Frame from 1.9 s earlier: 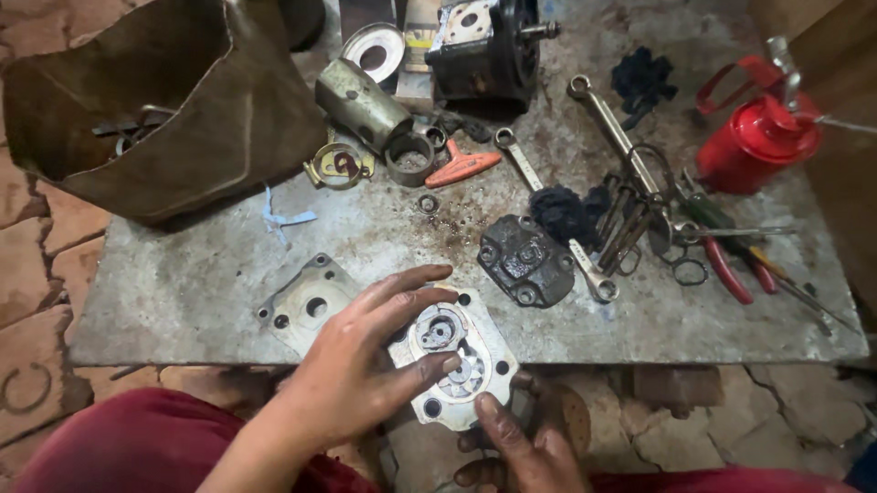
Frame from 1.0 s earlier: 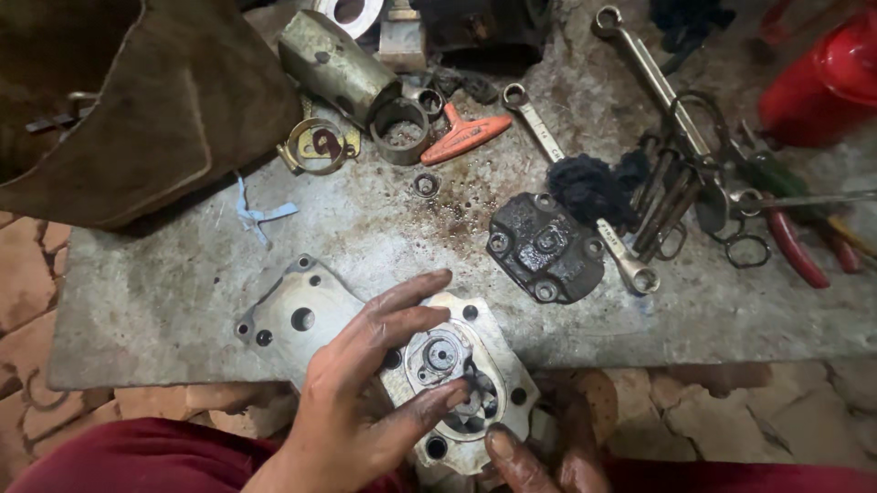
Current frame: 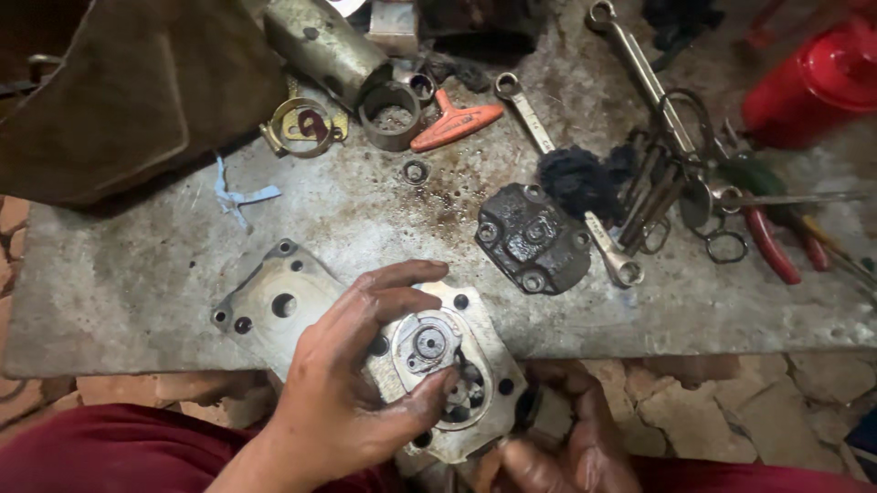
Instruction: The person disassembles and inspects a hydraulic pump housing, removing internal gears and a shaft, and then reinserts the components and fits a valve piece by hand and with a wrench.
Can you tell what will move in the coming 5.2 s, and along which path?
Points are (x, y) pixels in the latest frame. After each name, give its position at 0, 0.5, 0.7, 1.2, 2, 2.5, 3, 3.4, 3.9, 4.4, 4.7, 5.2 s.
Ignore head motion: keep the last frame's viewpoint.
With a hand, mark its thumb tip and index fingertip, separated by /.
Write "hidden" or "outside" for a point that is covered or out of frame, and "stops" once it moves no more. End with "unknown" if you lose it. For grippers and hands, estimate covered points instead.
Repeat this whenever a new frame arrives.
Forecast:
silver pump housing: (447, 375) (444, 380) (443, 378) (419, 376) (421, 368) (422, 371) (419, 370) (427, 389) stops
metal bearing bushing: (548, 415) (540, 419) (583, 403) (491, 422) (463, 405) (459, 408) (459, 408) (567, 381) (560, 409) (522, 425) (494, 405) (499, 418)
metal bearing bushing: (429, 344) (424, 348) (423, 347) (417, 355) (419, 352) (421, 352) (419, 354) (420, 359) (417, 359) (423, 359) stops
left hand: (442, 380)/(432, 307) (442, 382)/(435, 316) (438, 384)/(434, 316) (431, 395)/(426, 316) (390, 402)/(408, 316) (393, 401)/(408, 318) (401, 403)/(406, 319) (400, 407)/(408, 328) (400, 409)/(405, 330) (403, 407)/(408, 328) stops
right hand: (514, 441)/(533, 371) (504, 432)/(532, 364) (554, 441)/(584, 354) (470, 453)/(506, 374) (421, 440)/(479, 359) (438, 450)/(480, 364) (443, 451)/(481, 370) (598, 408)/(575, 333) (598, 417)/(554, 343) (505, 450)/(521, 374) (497, 419)/(500, 380) (503, 464)/(501, 363)

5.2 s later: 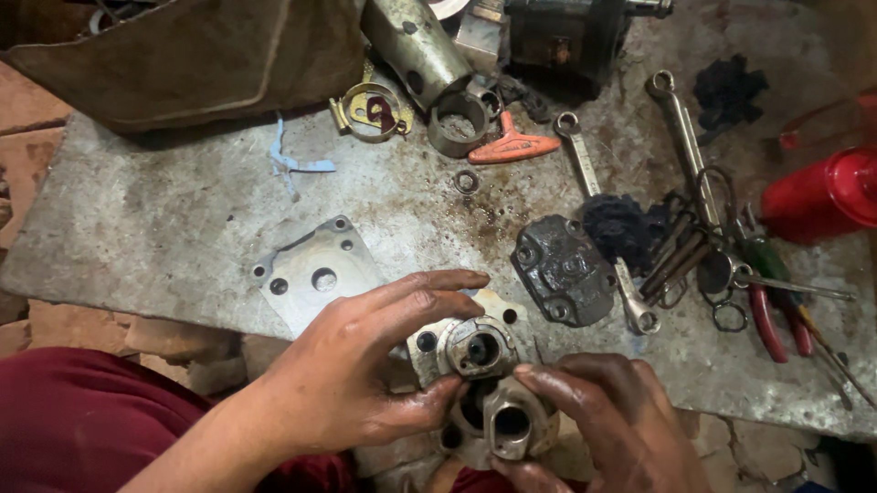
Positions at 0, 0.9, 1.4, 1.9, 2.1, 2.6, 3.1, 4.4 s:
silver pump housing: (476, 375) (474, 365) (476, 362) (478, 362) (490, 367) (468, 358) (451, 360) (460, 361)
metal bearing bushing: (517, 420) (494, 410) (493, 406) (489, 403) (486, 401) (460, 408) hidden (444, 397)
metal bearing bushing: (480, 349) (477, 347) (481, 346) (478, 344) (486, 342) (462, 343) (435, 373) (446, 339)
left hand: (446, 392)/(475, 314) (444, 391)/(473, 317) (468, 406)/(478, 316) (472, 407)/(483, 308) (475, 453)/(489, 295) (484, 402)/(471, 302) (427, 356)/(439, 329) (442, 350)/(457, 289)
right hand: (511, 464)/(529, 370) (466, 441)/(524, 377) (469, 446)/(521, 377) (471, 443)/(510, 381) (479, 439)/(524, 363) (504, 434)/(505, 405) (482, 409)/(485, 395) (689, 318)/(714, 299)

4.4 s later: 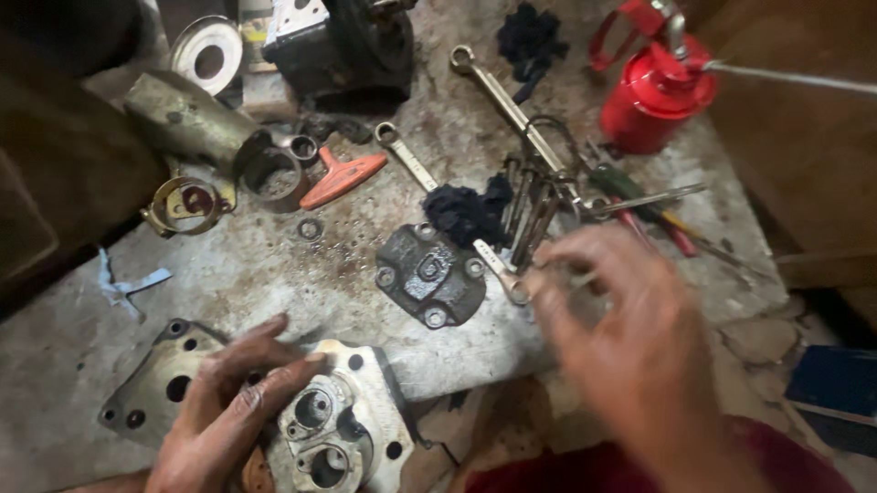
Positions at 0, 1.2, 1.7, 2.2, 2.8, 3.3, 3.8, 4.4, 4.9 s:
silver pump housing: (337, 422) (322, 453) (318, 454) (330, 443) (325, 447) (342, 436) (347, 435) (342, 446) (334, 463)
metal bearing bushing: (329, 466) (331, 470) (330, 472) (338, 461) (335, 462) (360, 466) (370, 468) (356, 468) (348, 487)
metal bearing bushing: (315, 408) (308, 420) (307, 423) (317, 413) (308, 418) (321, 399) (341, 408) (333, 413) (325, 430)
long-stemmed steel engine valve: (634, 204) (472, 383) (475, 391) (464, 404) (430, 402) (439, 413) (434, 425) (621, 374) (546, 398)
left hand: (309, 423)/(315, 353) outside/(286, 388) outside/(286, 390) outside/(300, 381) outside/(294, 374) outside/(271, 358) outside/(274, 371) outside/(262, 374) outside/(255, 380)
right hand: (535, 280)/(550, 252) (509, 411)/(469, 370) (529, 417)/(456, 367) (507, 424)/(436, 377) (421, 483)/(412, 413) (434, 460)/(431, 410) (436, 461)/(435, 406) (608, 381)/(587, 365) (506, 415)/(501, 410)

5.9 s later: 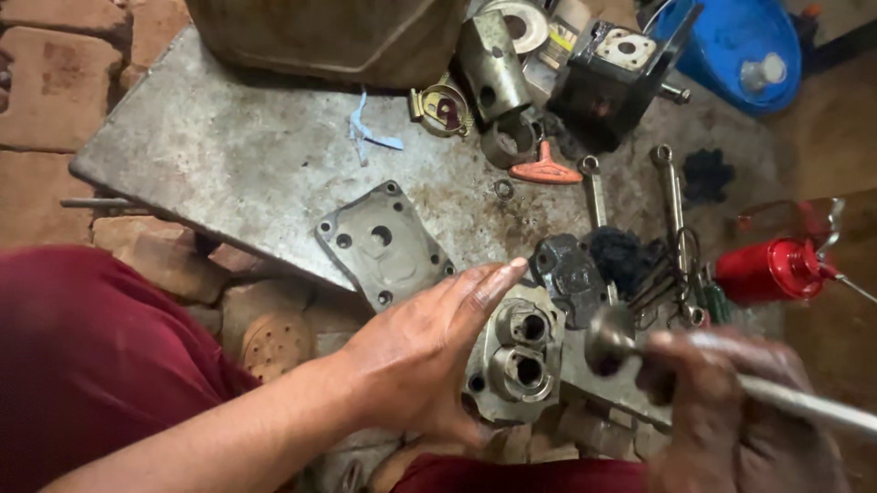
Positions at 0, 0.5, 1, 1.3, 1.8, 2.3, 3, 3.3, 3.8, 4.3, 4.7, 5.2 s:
metal bearing bushing: (522, 371) (510, 375) (519, 380) (526, 376) (520, 378) (514, 379) (517, 390) (523, 391) (524, 397) (518, 389) stops
metal bearing bushing: (528, 326) (525, 331) (520, 333) (521, 326) (522, 332) (522, 332) (521, 345) (527, 343) (525, 350) (517, 344) stops
long-stemmed steel engine valve: (726, 383) (598, 381) (636, 383) (615, 331) (727, 362) (654, 420) (749, 445) (703, 470) (727, 424) (574, 449) (586, 441) (592, 445)
left hand: (483, 452)/(507, 261) (485, 452)/(515, 268) (488, 456)/(515, 268) (485, 448)/(518, 261) (486, 452)/(504, 267) (476, 445)/(510, 269) (479, 451)/(513, 287) (471, 457)/(521, 307) (487, 457)/(529, 309) (499, 442)/(526, 299) (494, 436)/(519, 298) (502, 441)/(524, 302)
right hand: (660, 355)/(647, 349) (542, 372)/(543, 364) (578, 375)/(572, 361) (574, 334)/(569, 330) (655, 337)/(630, 335) (557, 389)/(554, 382) (684, 409)/(652, 404) (632, 403)/(631, 431) (706, 404)/(676, 391) (571, 446)/(553, 412) (609, 461)/(575, 408) (608, 458)/(571, 414)

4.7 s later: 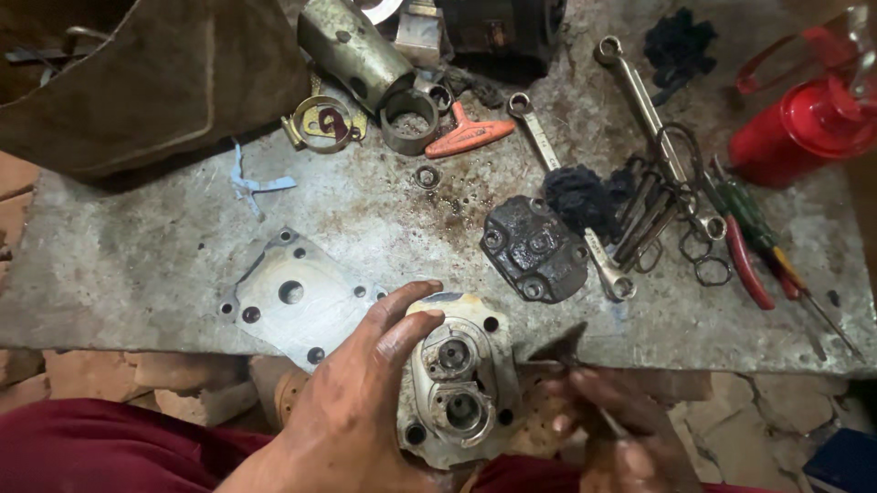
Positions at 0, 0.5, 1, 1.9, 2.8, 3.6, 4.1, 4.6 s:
silver pump housing: (456, 379) (456, 380) (454, 384) (457, 387) (457, 386) (463, 391) (450, 403) (442, 397)
long-stemmed steel engine valve: (606, 415) (602, 426) (598, 426) (562, 435) (730, 475) (670, 424) (654, 396) (724, 363)
left hand: (463, 463)/(430, 312) (472, 467)/(437, 314) (468, 467)/(432, 316) (459, 470)/(438, 315) (451, 469)/(459, 311) (447, 482)/(456, 316) outside/(431, 326) outside/(409, 322)
right hand: (636, 434)/(587, 379) (624, 438)/(571, 396) (611, 445)/(565, 416) (570, 442)/(537, 421) (736, 464)/(692, 442) (658, 405)/(627, 379) (689, 378)/(637, 368) (753, 351)/(694, 361)

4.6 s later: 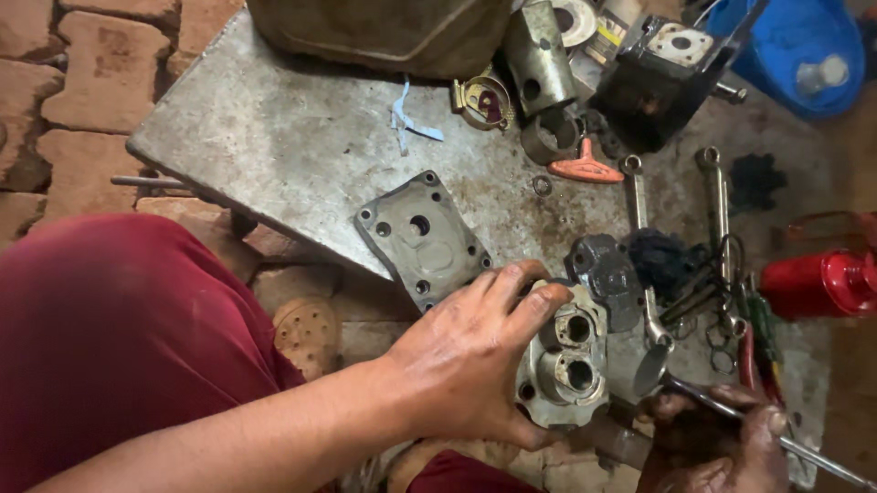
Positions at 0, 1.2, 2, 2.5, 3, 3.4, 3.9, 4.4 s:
silver pump housing: (565, 356) (568, 337) (563, 337) (563, 337) (563, 341) (562, 341) (562, 341) (561, 353)
metal bearing bushing: (574, 375) (564, 337) (559, 341) (559, 339) (560, 343) (559, 343) (560, 344) (562, 356)
metal bearing bushing: (575, 327) (586, 303) (581, 307) (581, 304) (582, 307) (580, 309) (580, 308) (585, 318)
long-stemmed steel engine valve: (751, 425) (675, 434) (622, 424) (567, 433) (563, 419) (613, 418) (721, 431) (603, 412)
left hand: (544, 441)/(561, 286) (531, 412)/(597, 280) (517, 400)/(595, 282) (519, 403)/(595, 278) (517, 402)/(595, 278) (512, 400)/(593, 281) (511, 402)/(590, 280) (509, 411)/(600, 287)
right hand: (780, 422)/(724, 417) (678, 489)/(661, 430) (573, 448)/(593, 446) (556, 465)/(566, 463) (547, 458)/(569, 452) (564, 485)/(591, 467) (695, 462)/(723, 453) (592, 464)/(616, 455)

